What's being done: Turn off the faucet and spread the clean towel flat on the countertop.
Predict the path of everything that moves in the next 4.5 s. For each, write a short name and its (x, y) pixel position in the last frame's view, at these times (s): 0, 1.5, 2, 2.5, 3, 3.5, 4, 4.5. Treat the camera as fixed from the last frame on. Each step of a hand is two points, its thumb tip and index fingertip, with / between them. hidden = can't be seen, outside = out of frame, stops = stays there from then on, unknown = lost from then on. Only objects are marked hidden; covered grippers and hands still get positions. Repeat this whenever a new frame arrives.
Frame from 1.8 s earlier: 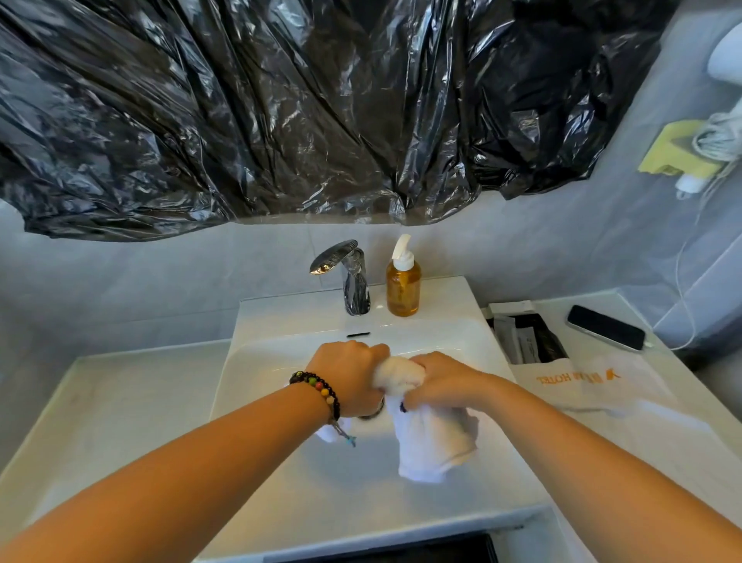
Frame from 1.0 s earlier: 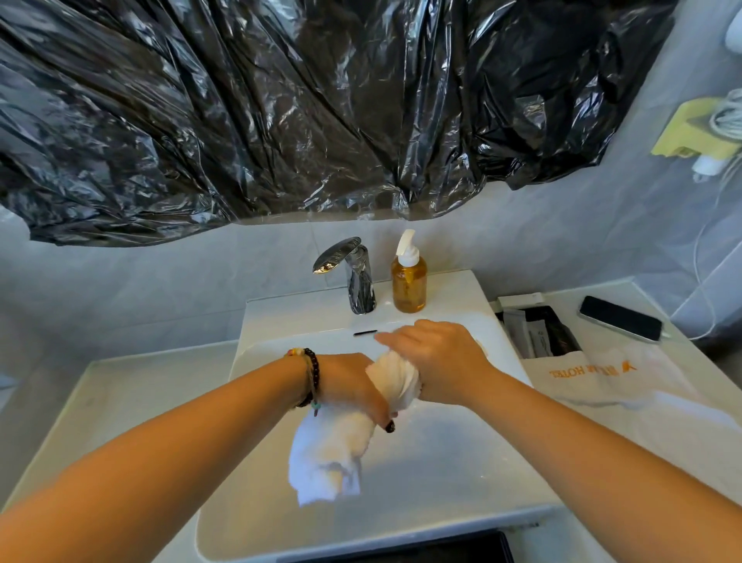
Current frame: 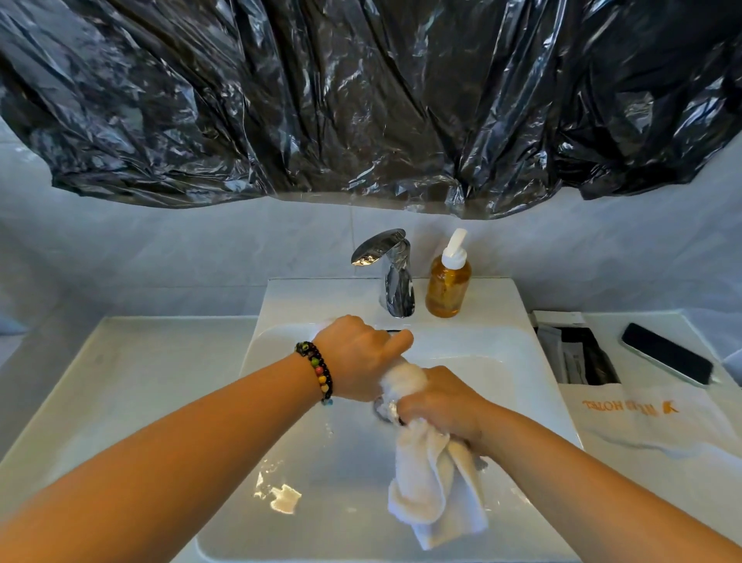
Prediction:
small white towel: (427, 453) (408, 408) (418, 441) (473, 443) (437, 458) (399, 368) (402, 402) (455, 405)
left hand: (383, 379)/(395, 345) (379, 448)/(381, 443) (452, 466)/(459, 462) (399, 387)/(397, 362) (396, 332)/(409, 318) (405, 382)/(398, 364) (417, 434)/(463, 425) (382, 398)/(372, 375)
right hand: (400, 416)/(395, 408) (515, 388)/(500, 368) (434, 434)/(448, 376) (430, 403)/(431, 393) (408, 405)/(411, 398) (425, 365)/(423, 356) (420, 368)/(408, 349) (430, 365)/(422, 354)

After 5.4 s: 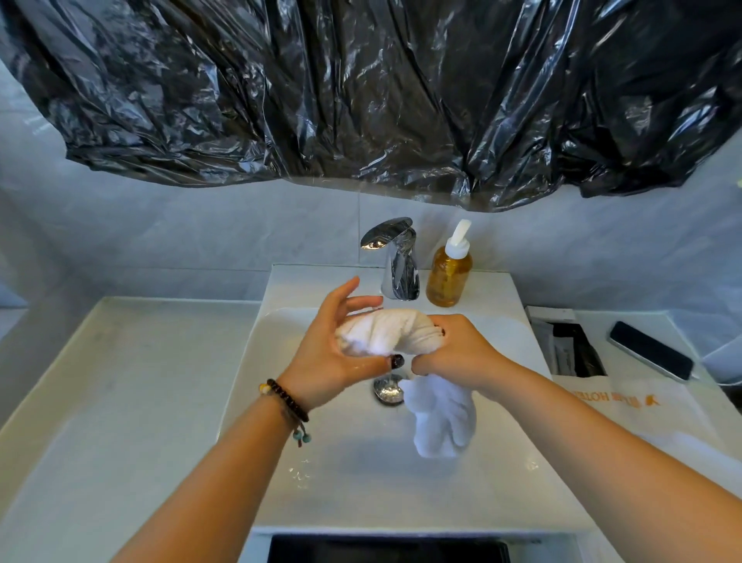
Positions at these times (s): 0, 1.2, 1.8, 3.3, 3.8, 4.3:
small white towel: (417, 354) (416, 406) (491, 394) hidden (438, 347) (497, 395)
left hand: (400, 366)/(362, 278) (452, 409)/(462, 409) (408, 377)/(410, 350) unknown
right hand: (417, 366)/(417, 354) (448, 335)/(497, 289) (448, 369)/(444, 360) unknown

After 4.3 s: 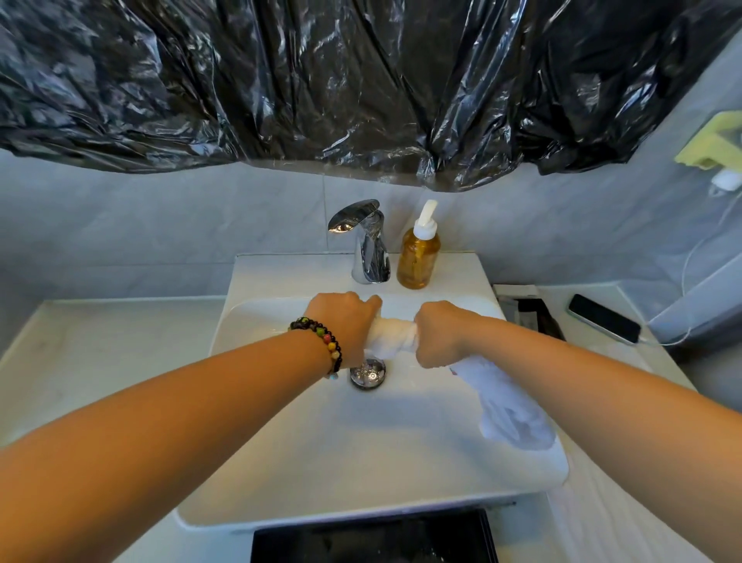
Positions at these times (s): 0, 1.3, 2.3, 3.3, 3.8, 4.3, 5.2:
small white towel: (470, 369) (381, 318) (361, 356) (302, 327) (347, 324) (381, 318) (343, 315)
chrome faucet lever: (354, 215) (354, 215) (360, 201) stops
left hand: (359, 338)/(370, 304) (354, 323)/(326, 320) (372, 319)/(372, 332) (281, 301)/(287, 292) (341, 309)/(349, 302) (392, 297)/(400, 303) (356, 312)/(354, 320)
right hand: (428, 353)/(427, 347) (387, 342)/(391, 327) (362, 205)/(368, 184) (339, 289)/(333, 300) (394, 290)/(379, 304) (407, 298)/(413, 312) (391, 287)/(385, 301)

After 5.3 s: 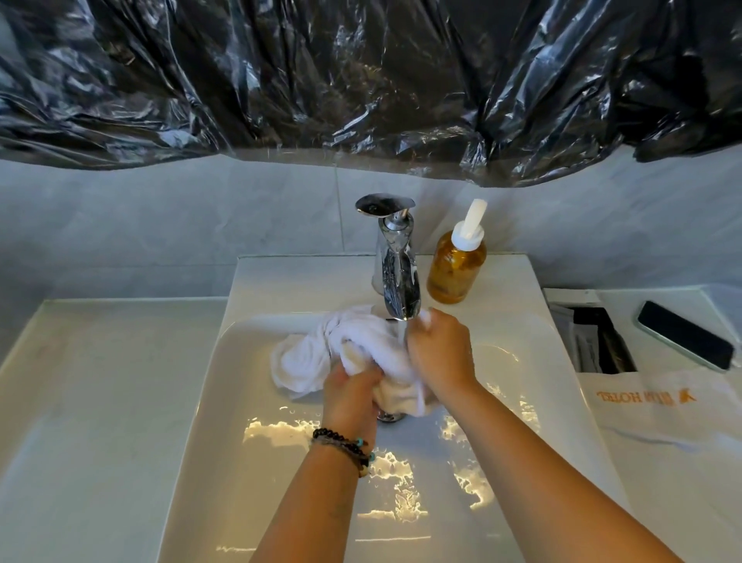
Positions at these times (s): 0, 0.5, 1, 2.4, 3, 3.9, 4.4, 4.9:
small white towel: (362, 348) (395, 374) (398, 415) (406, 402) (395, 408) (411, 396) (398, 360) (369, 353)
left hand: (387, 360)/(387, 352) (385, 339)/(387, 341) (379, 357)/(403, 369) (381, 335)/(404, 341) (372, 306)/(383, 329) (396, 317)/(415, 324) (360, 320)/(380, 318) (319, 358)/(276, 312)
right hand: (413, 314)/(413, 336) (419, 323)/(418, 341) (400, 348)/(393, 365) (426, 341)/(429, 357) (400, 315)/(399, 327) (449, 321)/(445, 315) (391, 404)/(407, 337) (388, 367)/(381, 347)

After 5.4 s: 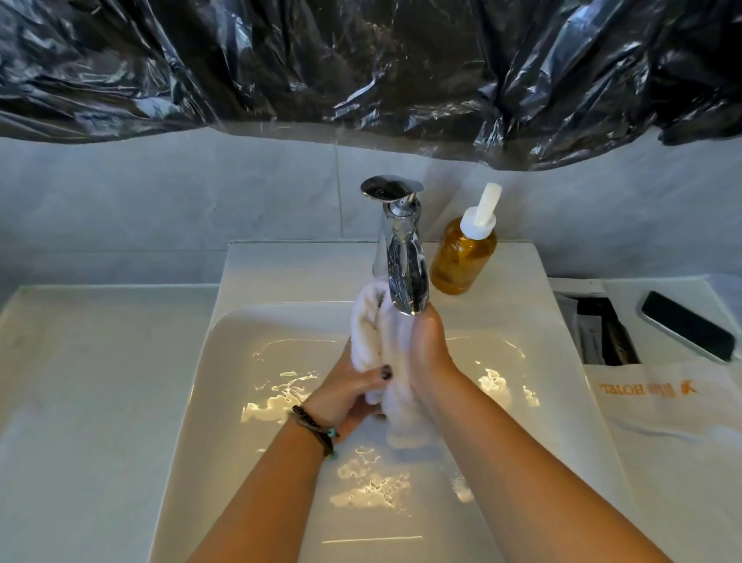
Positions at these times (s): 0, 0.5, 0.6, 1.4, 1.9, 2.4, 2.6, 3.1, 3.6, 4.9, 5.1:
small white towel: (392, 360) (397, 401) (403, 405) (387, 363) (360, 329) (389, 335) (379, 359) (406, 400) (390, 372) (274, 387) (301, 387)
left hand: (412, 369)/(407, 340) (413, 384)/(443, 381) (423, 405)/(446, 400) unknown
right hand: (399, 303)/(382, 306) (392, 318)/(380, 292) (398, 330)/(362, 306) (366, 321)/(377, 306) (396, 350)/(406, 322) (381, 407)/(385, 399) (425, 390)/(410, 380) (358, 336)/(366, 328) (363, 309)/(368, 314) (409, 491)/(383, 433) (417, 359)/(403, 363)

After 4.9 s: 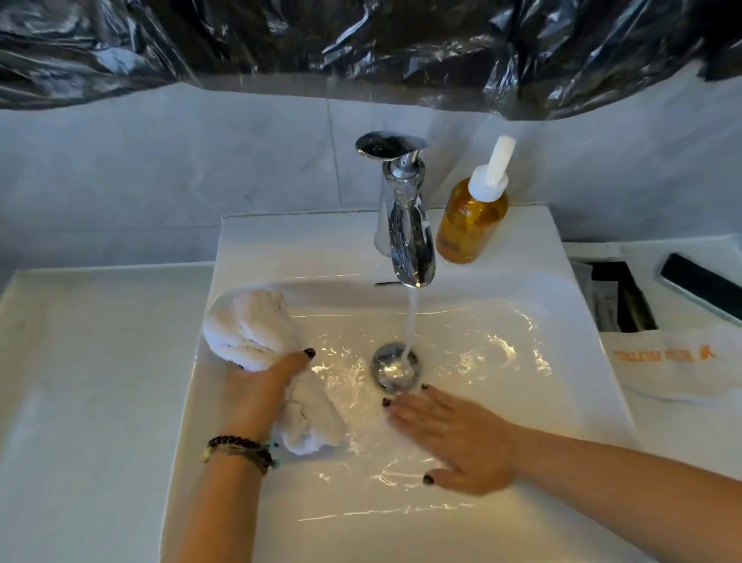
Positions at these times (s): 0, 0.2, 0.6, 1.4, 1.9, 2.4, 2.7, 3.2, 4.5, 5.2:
small white towel: (276, 366) (304, 364) (310, 366) (431, 343) (351, 344) (369, 351) (415, 355) (414, 341) (413, 378) (382, 316)
left hand: (316, 349)/(288, 348) (339, 355)/(319, 350) (342, 354)/(331, 349) (400, 328)/(412, 321) unknown
right hand: (419, 463)/(390, 407) (423, 333)/(409, 337) (403, 282)/(384, 284) (455, 327)/(453, 318) (370, 322)/(375, 319) (383, 294)/(377, 307) (406, 290)/(405, 306) (420, 346)/(408, 288) (369, 333)/(379, 319) (395, 354)/(430, 273)

